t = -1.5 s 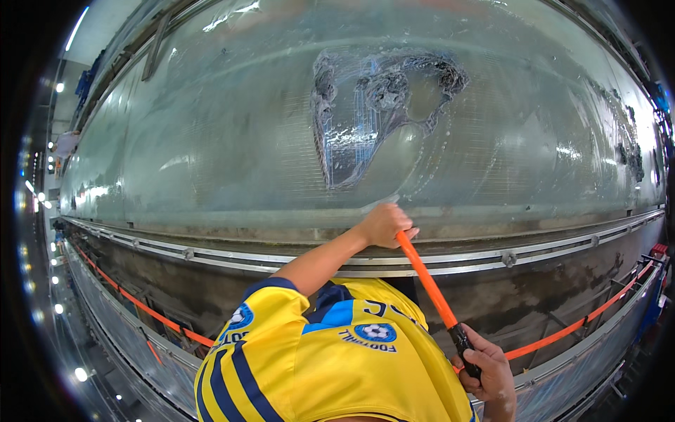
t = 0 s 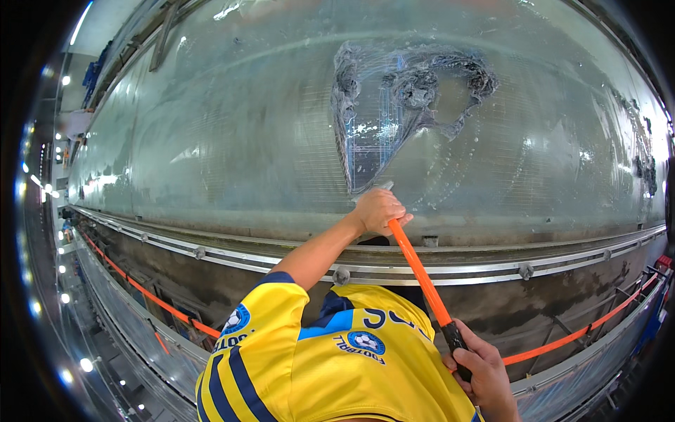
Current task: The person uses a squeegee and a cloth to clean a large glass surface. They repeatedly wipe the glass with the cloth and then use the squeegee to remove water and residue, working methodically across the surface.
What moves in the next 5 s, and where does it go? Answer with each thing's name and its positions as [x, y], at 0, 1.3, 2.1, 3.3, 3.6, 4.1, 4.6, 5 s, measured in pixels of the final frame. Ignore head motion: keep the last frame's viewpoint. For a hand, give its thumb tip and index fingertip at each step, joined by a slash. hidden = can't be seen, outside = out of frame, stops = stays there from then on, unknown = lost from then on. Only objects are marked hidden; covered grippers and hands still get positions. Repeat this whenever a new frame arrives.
orange-handled scraper: [426, 285] [384, 296] [451, 213] [452, 206] [385, 271] [265, 132] [239, 127] [239, 127]
crumpled gray cloth-like film: [401, 97] [401, 97] [401, 97] [401, 97] [401, 97] [401, 97] [396, 100] [389, 138]
left hand: [408, 221]/[387, 222] [391, 227]/[371, 225] [450, 165]/[435, 161] [441, 156]/[429, 152] [371, 240]/[368, 236] [265, 147]/[255, 141] [375, 72]/[359, 49] [374, 134]/[368, 118]
right hand: [458, 358]/[455, 327] [403, 373]/[409, 343] [472, 298]/[469, 270] [471, 288]/[471, 259] [438, 320]/[432, 295] [436, 164]/[471, 133] [423, 78]/[425, 66] [394, 151]/[403, 146]

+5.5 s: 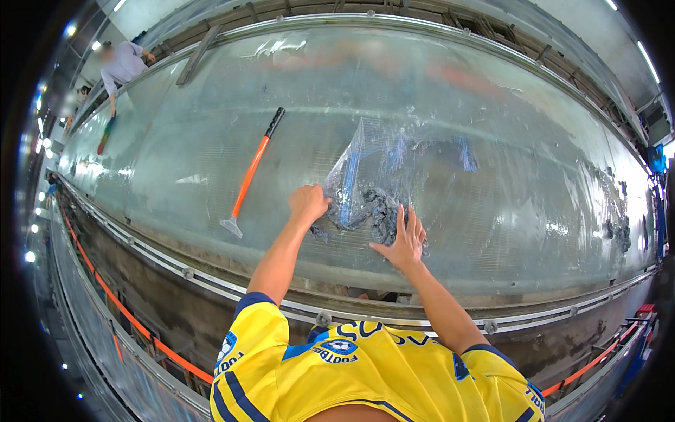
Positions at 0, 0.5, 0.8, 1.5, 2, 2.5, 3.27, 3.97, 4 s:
crumpled gray cloth-like film: [364, 209] [326, 201] [328, 211] [460, 219] [398, 209] [355, 175] [336, 211] [384, 233] [390, 240]
left hand: [333, 200]/[320, 194] [311, 173]/[317, 173] [319, 189]/[325, 197] [466, 217]/[455, 208] [385, 252]/[370, 205] [350, 165]/[346, 158] [324, 210]/[329, 205] [375, 223]/[369, 213] [383, 229]/[378, 215]
right hand: [376, 246]/[403, 207] [334, 204]/[333, 175] [344, 218]/[334, 205] [461, 217]/[468, 213] [392, 232]/[407, 209] [402, 180]/[402, 164] [358, 225]/[366, 193] [402, 231]/[401, 228] [410, 233]/[408, 232]

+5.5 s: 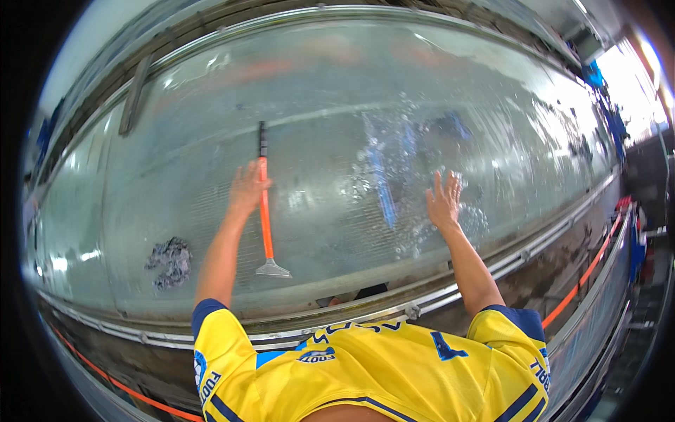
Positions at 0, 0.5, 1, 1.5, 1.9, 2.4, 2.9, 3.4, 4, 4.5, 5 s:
orange-handled scraper: [264, 202] [210, 246] [353, 275] [334, 319] [347, 326] [353, 306] [315, 180] [321, 294] [341, 251] [314, 146] [297, 352]
left hand: [263, 188]/[268, 178] [205, 282]/[192, 281] [349, 318]/[332, 297] [331, 350]/[322, 328] [342, 385]/[332, 369] [336, 368]/[328, 356] [294, 230]/[290, 216] [293, 351]/[286, 339] [315, 303]/[304, 285] [294, 167]/[289, 156] [309, 398]/[294, 388]
right hand: [424, 193]/[436, 175] [400, 235]/[396, 213] [424, 192]/[427, 171] [338, 274]/[335, 268] [347, 274]/[355, 264] [348, 261]/[369, 258] [311, 152]/[322, 155] [326, 253]/[340, 249] [342, 217]/[359, 221] [320, 127]/[321, 127] [297, 296]/[294, 288]

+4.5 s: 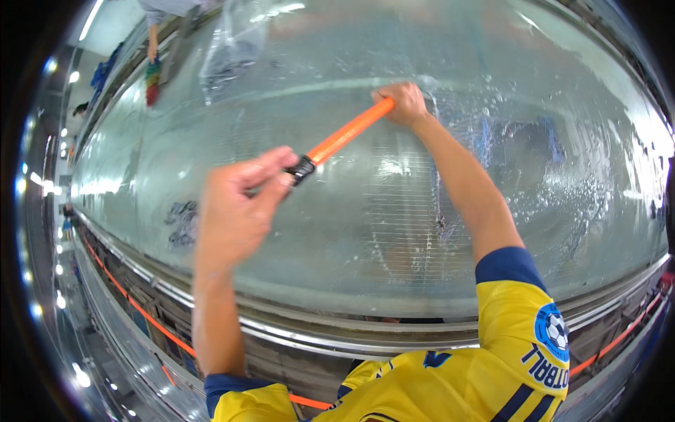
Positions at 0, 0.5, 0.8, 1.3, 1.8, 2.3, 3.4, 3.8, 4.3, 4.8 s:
orange-handled scraper: [337, 140] [274, 361] [197, 344] [190, 204] [311, 222] [313, 221] [313, 221] [313, 221] [324, 223] [347, 326]
crumpled gray cloth-like film: [182, 224] [182, 224] [182, 224] [182, 224] [182, 224] [219, 124] outside hidden hidden hidden
left hand: [281, 184]/[283, 161] [271, 401]/[263, 386] [213, 376]/[212, 370] [189, 243]/[191, 241] [247, 212]/[238, 200] [257, 113]/[238, 103] [229, 27]/[226, 35] [212, 43]/[216, 52] [295, 262]/[282, 252] [311, 396]/[304, 372]
right hand: [371, 104]/[373, 103] [297, 300]/[297, 291] [302, 288]/[288, 273] [341, 291]/[330, 276] [307, 212]/[299, 199] [307, 92]/[311, 69] outside [243, 4]/[243, 11] [396, 238]/[394, 224] [361, 283]/[381, 274]

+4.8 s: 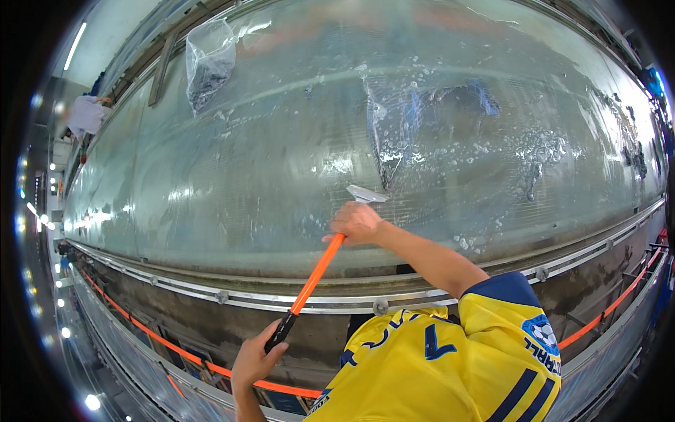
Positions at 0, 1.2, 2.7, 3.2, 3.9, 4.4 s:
orange-handled scraper: [315, 276] [299, 105] [293, 166] [343, 226] [338, 108] [350, 254]
left hand: [285, 345]/[279, 323] [261, 121]/[259, 120] [247, 190]/[248, 178] [295, 271]/[297, 253] [303, 121]/[305, 108] [299, 297]/[302, 281]
right hand: [327, 239]/[344, 231] [326, 84]/[326, 82] [329, 130]/[335, 131] [369, 183]/[385, 187] [367, 84]/[368, 86] [377, 202]/[391, 205]

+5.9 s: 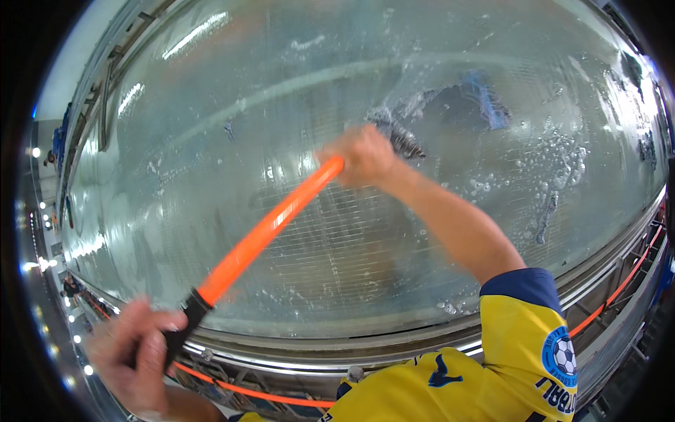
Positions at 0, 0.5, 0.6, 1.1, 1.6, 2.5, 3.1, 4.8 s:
orange-handled scraper: [258, 237] [270, 304] [299, 363] [305, 240] [287, 233] [363, 116] [381, 219] [352, 171]
left hand: [154, 331]/[142, 285] [211, 391]/[197, 360] outside/[243, 411] [171, 361]/[145, 296] [212, 331]/[196, 284] [291, 166]/[287, 127] [311, 362]/[269, 242] [301, 253]/[276, 180]
right hand: [328, 155]/[327, 157] [321, 218]/[321, 220] [334, 270]/[346, 274] [354, 166]/[365, 168] [343, 153]/[347, 155] [398, 78]/[396, 78] [407, 149]/[415, 152] [391, 127]/[390, 128]

